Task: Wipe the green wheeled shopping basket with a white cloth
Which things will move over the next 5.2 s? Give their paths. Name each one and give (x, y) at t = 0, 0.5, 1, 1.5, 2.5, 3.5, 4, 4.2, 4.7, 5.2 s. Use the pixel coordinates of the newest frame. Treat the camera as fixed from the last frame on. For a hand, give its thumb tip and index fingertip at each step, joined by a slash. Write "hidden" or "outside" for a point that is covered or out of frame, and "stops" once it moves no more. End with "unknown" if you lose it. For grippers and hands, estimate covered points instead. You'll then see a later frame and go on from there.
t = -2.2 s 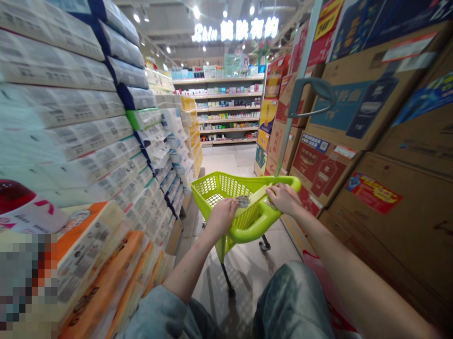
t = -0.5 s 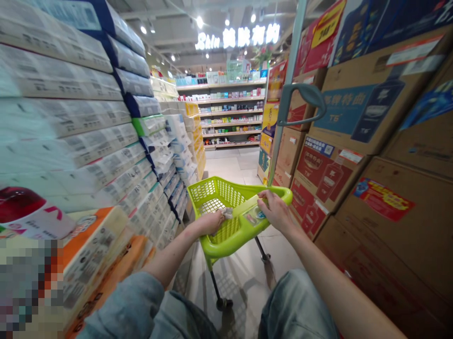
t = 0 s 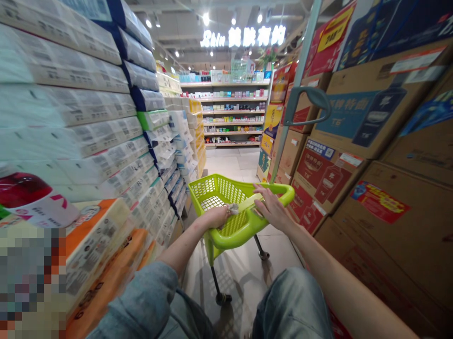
green wheeled shopping basket: (229, 205) (233, 204) (237, 203) (238, 204) (241, 207) stops
white patterned cloth: (233, 209) (237, 207) (241, 204) (224, 202) (215, 243) (249, 213) (250, 222) (254, 223) (254, 229) (257, 235)
right hand: (256, 202)/(252, 197) (257, 197)/(252, 195) (261, 195)/(255, 198) (263, 194)/(259, 200) (267, 195)/(263, 200) (267, 194)/(263, 202) (269, 194)/(265, 201) (270, 194)/(265, 202) (269, 194)/(265, 202) (268, 200)/(271, 203)

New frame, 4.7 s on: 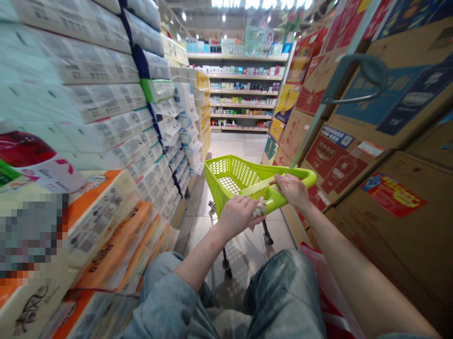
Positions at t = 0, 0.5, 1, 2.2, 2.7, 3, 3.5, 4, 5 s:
white patterned cloth: (258, 210) (261, 216) (255, 216) (272, 223) (265, 214) (260, 216) (263, 211) (251, 197) (228, 198)
left hand: (266, 218)/(257, 205) (268, 205)/(254, 216) (277, 229)/(267, 212) (277, 222)/(267, 223) (264, 204)/(262, 218) (261, 229)/(261, 218) (263, 200)/(258, 214) (250, 210)/(252, 197) (233, 204)/(237, 207)
right hand: (277, 177)/(271, 185) (275, 184)/(278, 187) (279, 185)/(283, 190) (282, 186)/(284, 192) (281, 184)/(282, 191) (281, 185)/(279, 191) (274, 185)/(271, 192) (260, 184)/(264, 193) (261, 187)/(265, 198)

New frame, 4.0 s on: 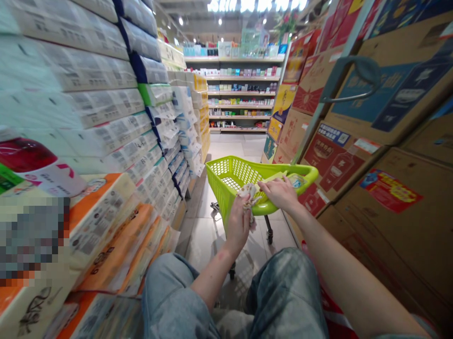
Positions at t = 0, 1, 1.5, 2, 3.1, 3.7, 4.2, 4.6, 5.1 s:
white patterned cloth: (248, 197) (227, 198) (228, 201) hidden (227, 218) (230, 211) (229, 211) (229, 206) (232, 214)
left hand: (248, 209)/(249, 197) (231, 204)/(236, 207) (231, 211)/(236, 212) unknown
right hand: (257, 184)/(261, 193) (258, 186)/(263, 197) (258, 187)/(263, 198) (258, 187)/(264, 197) (239, 202)/(249, 210) (242, 198)/(251, 206) (246, 198)/(253, 207) (245, 200)/(252, 209) (250, 203)/(259, 211)

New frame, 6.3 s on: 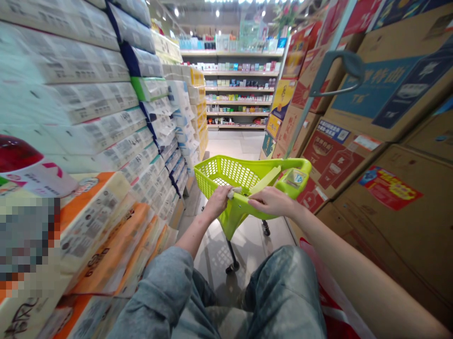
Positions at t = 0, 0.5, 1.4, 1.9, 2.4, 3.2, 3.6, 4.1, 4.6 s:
white patterned cloth: (232, 192) (242, 194) (250, 195) (253, 198) (234, 199) (222, 197) (231, 198) (222, 203) (221, 204)
left hand: (229, 196)/(235, 189) (236, 204)/(244, 188) (244, 203)/(246, 196) (248, 204)/(250, 197) (235, 203)/(235, 198) (220, 200)/(221, 195) (229, 201)/(231, 195) (218, 205)/(220, 198) (220, 203)/(221, 205)
right hand: (249, 201)/(257, 209) (259, 199)/(271, 207) (258, 196)/(265, 204) (258, 187)/(266, 201) (260, 190)/(268, 203) (263, 188)/(267, 204) (257, 195)/(268, 205) (257, 196)/(268, 207) (250, 199)/(262, 207)

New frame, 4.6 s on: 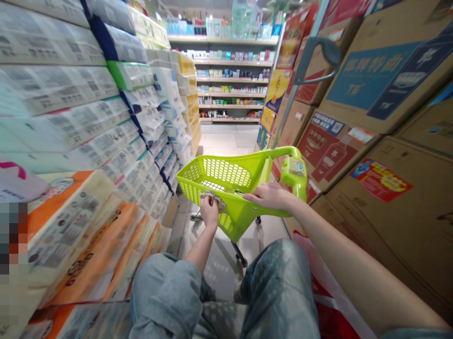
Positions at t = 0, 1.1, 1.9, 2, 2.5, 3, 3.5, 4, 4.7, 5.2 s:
white patterned cloth: (214, 202) (230, 205) (205, 188) (211, 184) (210, 190) (218, 193) (237, 202) (202, 198) (202, 199) (192, 200)
left hand: (213, 200)/(214, 202) (232, 207)/(232, 207) (203, 187)/(204, 186) (209, 189)/(212, 184) (210, 188)/(213, 188) (220, 192)/(221, 197) (237, 202)/(242, 196) (203, 197)/(207, 192) (205, 196)/(209, 194) (193, 204)/(196, 199)
right hand: (243, 196)/(256, 204) (243, 203)/(257, 207) (243, 204)/(257, 208) (243, 203)/(257, 207) (245, 205)/(257, 206) (257, 206)/(266, 204) (260, 206)/(269, 204) (263, 201)/(268, 197) (250, 200)/(258, 201) (250, 198)/(259, 201)

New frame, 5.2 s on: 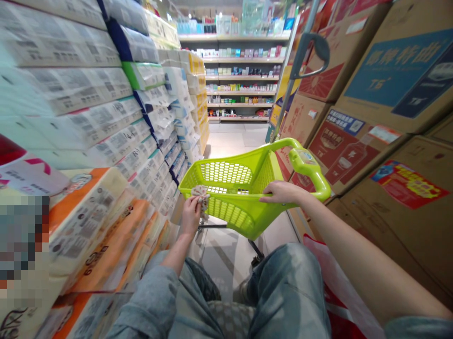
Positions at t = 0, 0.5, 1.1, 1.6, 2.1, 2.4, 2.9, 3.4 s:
white patterned cloth: (200, 199) (216, 207) (218, 207) (228, 224) (224, 211) (221, 214) (217, 212) (225, 198)
left hand: (202, 203)/(204, 197) (217, 205)/(219, 199) (218, 205)/(219, 202) (226, 220)/(228, 218) (222, 210)/(222, 206) (219, 207)/(218, 209) (210, 203)/(208, 207) (225, 195)/(227, 194)
right hand: (260, 199)/(268, 202) (258, 200)/(267, 202) (259, 201)/(268, 202) (259, 201)/(267, 201) (258, 201)/(266, 202) (257, 202)/(265, 202) (251, 200)/(258, 201) (250, 200)/(258, 200)

